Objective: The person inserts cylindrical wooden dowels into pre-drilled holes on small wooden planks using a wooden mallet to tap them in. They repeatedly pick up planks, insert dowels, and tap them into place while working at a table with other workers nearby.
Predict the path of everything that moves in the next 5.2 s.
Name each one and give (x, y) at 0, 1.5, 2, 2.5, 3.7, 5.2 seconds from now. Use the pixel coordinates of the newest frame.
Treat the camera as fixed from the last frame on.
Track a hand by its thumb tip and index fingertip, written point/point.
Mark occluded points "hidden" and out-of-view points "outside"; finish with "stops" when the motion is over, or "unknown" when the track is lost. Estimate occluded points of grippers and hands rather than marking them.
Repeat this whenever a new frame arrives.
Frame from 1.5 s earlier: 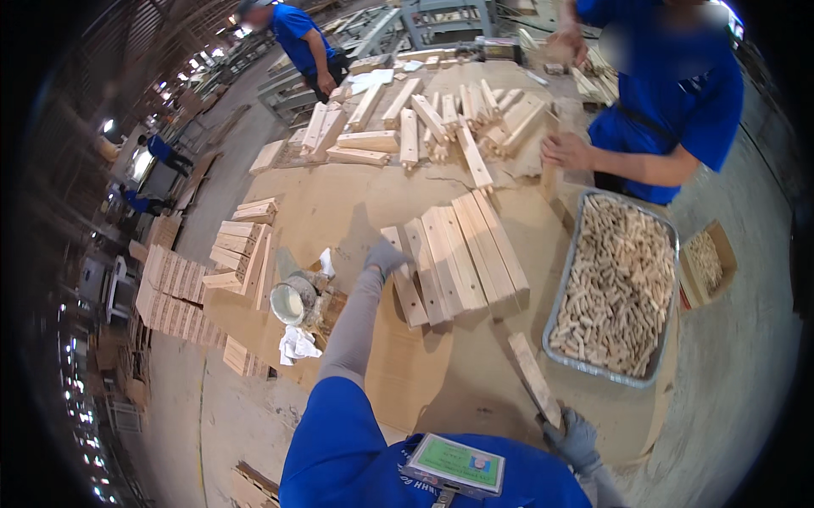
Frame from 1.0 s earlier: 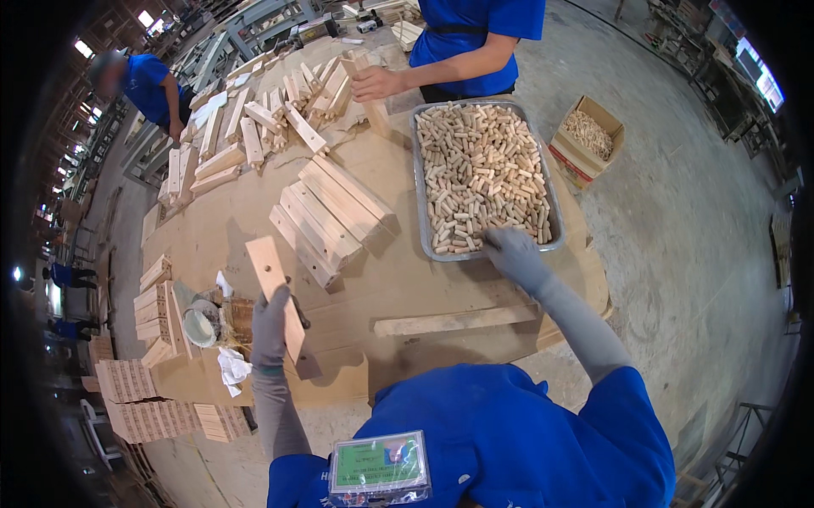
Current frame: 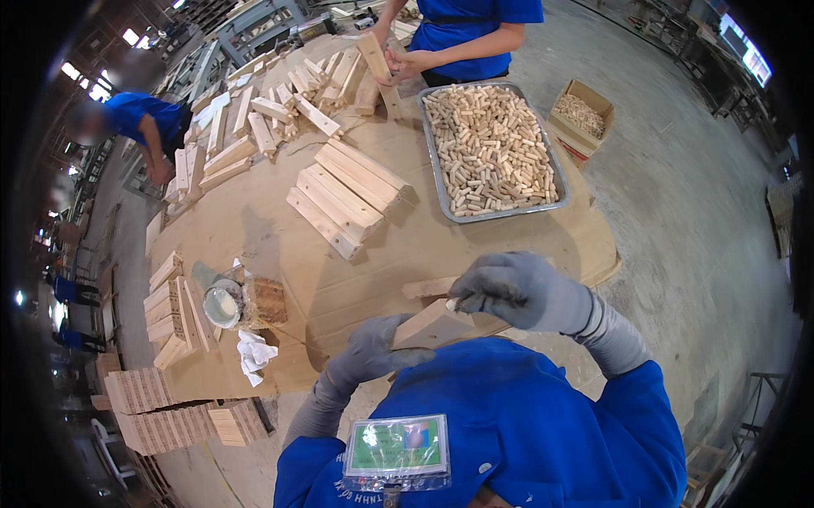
drilled wooden plank: (426, 330) (402, 321) (402, 309) (378, 272) (394, 295) (293, 234)
small wooden dowel: (453, 305) (429, 295) (447, 281) (395, 240) (413, 256) hidden
left hand: (429, 358)/(418, 319) (404, 344)/(399, 312) (414, 323)/(399, 299) (388, 294)/(375, 273) (397, 323)/(390, 303) (278, 211)/(291, 208)
right hand: (470, 311)/(459, 293) (446, 302)/(430, 279) (447, 286)/(449, 275) (467, 183)/(464, 176) (468, 284)/(467, 249) (476, 193)/(469, 180)

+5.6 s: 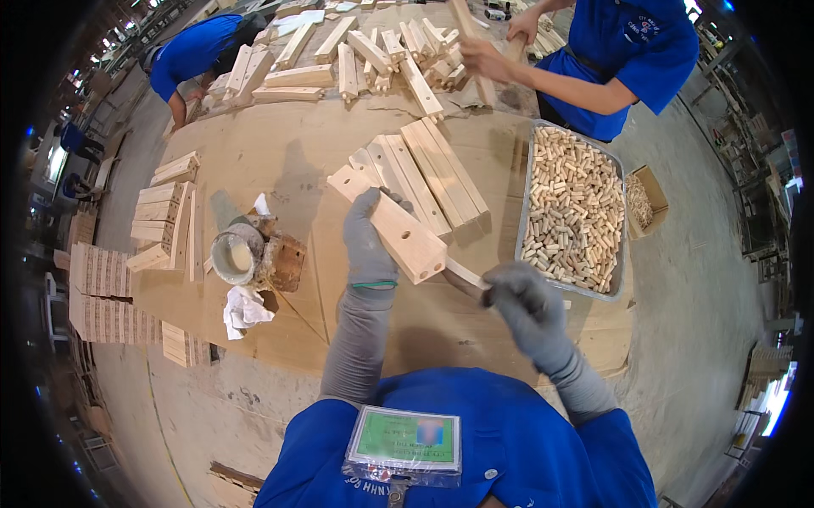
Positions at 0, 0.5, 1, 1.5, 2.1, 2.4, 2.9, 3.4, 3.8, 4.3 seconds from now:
drilled wooden plank: (388, 224) (378, 226) (350, 221) (360, 223) (391, 242) (362, 235) (368, 229) (301, 250) (308, 253) (385, 241)
small wooden dowel: hidden (453, 302) (413, 284) (407, 286) (434, 309) (443, 318) (406, 272) (315, 327) (328, 325) (413, 303)
small wooden dowel: hidden hidden hidden hidden (448, 306) (455, 310) (387, 287) (349, 273) (375, 283) (437, 306)
left hand: (373, 191)/(383, 192) (366, 200)/(373, 197) (339, 195)/(346, 194) (343, 194)/(355, 192) (373, 209)/(384, 207) (350, 209)/(363, 207) (348, 205)/(359, 201) (290, 210)/(303, 211) (295, 216)/(308, 217) (371, 207)/(383, 208)
right hand: (495, 291)/(494, 266) (456, 320)/(461, 306) (510, 257)/(514, 243) (533, 231)/(528, 219) (456, 326)/(460, 308) (459, 323)/(465, 309) (509, 324)/(522, 286) (377, 301)/(359, 281) (364, 283)/(354, 266) (451, 321)/(447, 297)

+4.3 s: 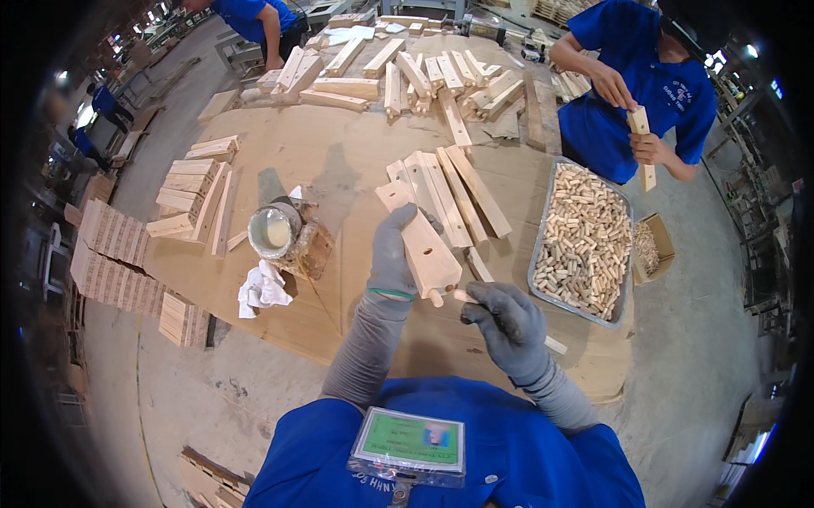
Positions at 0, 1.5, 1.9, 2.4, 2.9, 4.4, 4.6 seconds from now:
long wooden mallet stick: (486, 276) (504, 321) (630, 340) (472, 267) (491, 292) (471, 288) (484, 327)
drilled wooden plank: (420, 239) (384, 237) (401, 230) (405, 222) (399, 198) hidden hidden
drilled wooden plank with knot: (401, 178) (401, 178) (401, 178) (401, 178) (401, 178) (401, 178) (413, 200)
small wooden dowel: (436, 298) (417, 265) (432, 256) (436, 250) (404, 272) hidden hidden
small wooden dowel: (463, 296) (432, 261) (447, 251) (434, 259) (417, 269) hidden hidden
left hand: (412, 206)/(422, 210) (372, 214)/(375, 213) (390, 208)/(399, 206) (398, 202)/(407, 198) (406, 193)/(419, 198) (423, 250)/(405, 232) (429, 230)/(402, 214)
right hand: (473, 311)/(473, 287) (518, 379)/(531, 358) (508, 359)/(522, 339) (504, 336)/(494, 313) (518, 355)/(522, 331) (497, 359)/(502, 334) (524, 375)/(529, 362)

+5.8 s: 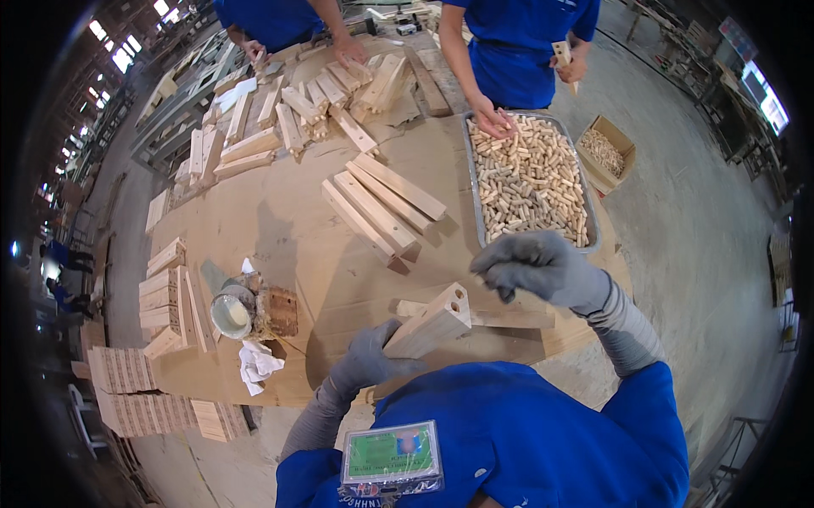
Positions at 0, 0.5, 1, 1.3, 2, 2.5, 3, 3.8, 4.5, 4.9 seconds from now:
long wooden mallet stick: (481, 317) (481, 317) (481, 317) (481, 317) (481, 317) (476, 317) (532, 187) (456, 310) stops
drilled wooden plank with knot: (426, 326) (452, 360) (450, 321) (409, 300) (425, 347) (386, 318) (387, 312) (338, 257) (338, 272) (326, 261)
small wooden dowel: hidden (486, 332) (482, 300) (435, 288) (463, 307) (436, 267) (434, 269) hidden hidden hidden
small wooden dowel: hidden hidden hidden hidden (470, 307) (424, 261) (422, 262) hidden hidden hidden
left hand: (422, 367)/(405, 333) (439, 386)/(418, 354) (424, 359)/(416, 321) (406, 341)/(396, 313) (415, 361)/(401, 331) (403, 335)/(397, 313) (403, 335)/(400, 315) (316, 240)/(326, 237) (324, 231)/(338, 232) (314, 235)/(331, 232)
right hand: (493, 275)/(480, 268) (509, 334)/(497, 325) (513, 270)/(502, 258) (514, 227)/(513, 213) (482, 321)/(476, 304) (518, 343)/(528, 317) (557, 303)/(545, 283) (497, 217)/(490, 209) (442, 306)/(440, 291) (441, 302)/(437, 297)

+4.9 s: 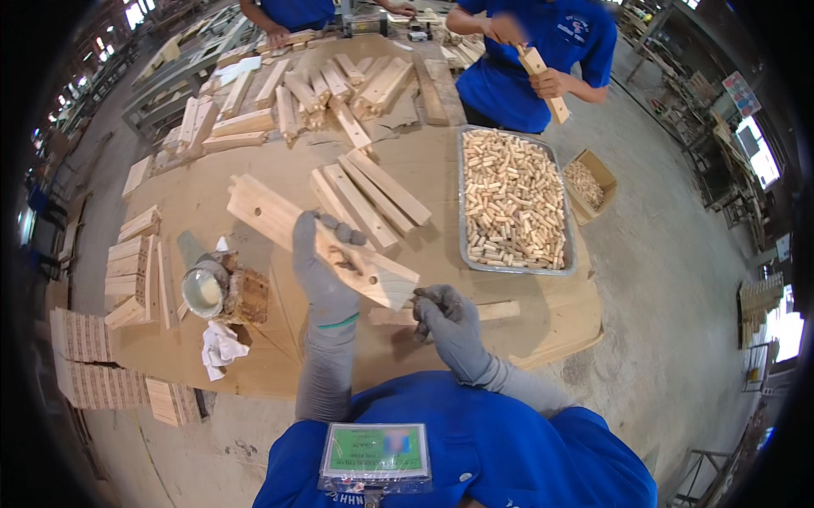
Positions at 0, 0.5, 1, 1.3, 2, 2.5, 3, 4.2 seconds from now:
drilled wooden plank with knot: (324, 244) (309, 258) (322, 255) (331, 263) (311, 253) (302, 248) (321, 238) (313, 116)
small wooden dowel: (411, 304) (370, 293) (384, 297) (404, 305) (407, 287) (362, 254) (384, 242) hidden
small wooden dowel: hidden hidden (438, 242) (405, 289) (409, 274) (364, 242) (382, 228) hidden
left hand: (304, 220)/(321, 219) (283, 233)/(294, 235) (296, 228)/(306, 229) (306, 230)/(316, 225) (286, 228)/(300, 225) (272, 230)/(282, 226) (288, 220)/(299, 219) (294, 102)/(295, 104)
right hand: (420, 304)/(416, 299) (473, 222)/(471, 210) (443, 252)/(443, 235) (412, 297)/(410, 282) (422, 283)/(420, 264) (474, 359)/(488, 340) (427, 337)/(441, 319) (463, 361)/(477, 342)

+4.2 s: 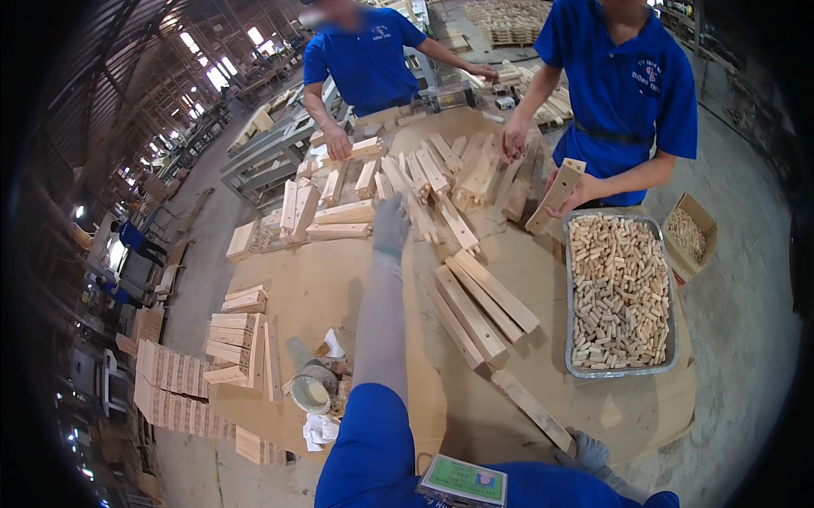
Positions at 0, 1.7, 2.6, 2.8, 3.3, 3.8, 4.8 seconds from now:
long wooden mallet stick: (534, 409) (585, 418) stops
drilled wooden plank: (452, 321) (484, 430) (490, 456) (495, 451) (486, 421) (486, 429) (468, 428)
small wooden dowel: hidden hidden hidden (535, 440) (508, 398) (531, 410) (551, 415)
left hand: (393, 200)/(395, 201) (492, 453)/(486, 423) (494, 469)/(487, 444) (500, 465)/(484, 444) (497, 438)/(477, 421) (503, 442)/(482, 422) (497, 437)/(490, 415)
right hand: (554, 455)/(572, 435) (602, 348)/(598, 341) (536, 463)/(538, 448) (538, 446)/(538, 436) (605, 356)/(604, 347) (548, 441)/(542, 428) (557, 428)/(558, 429)

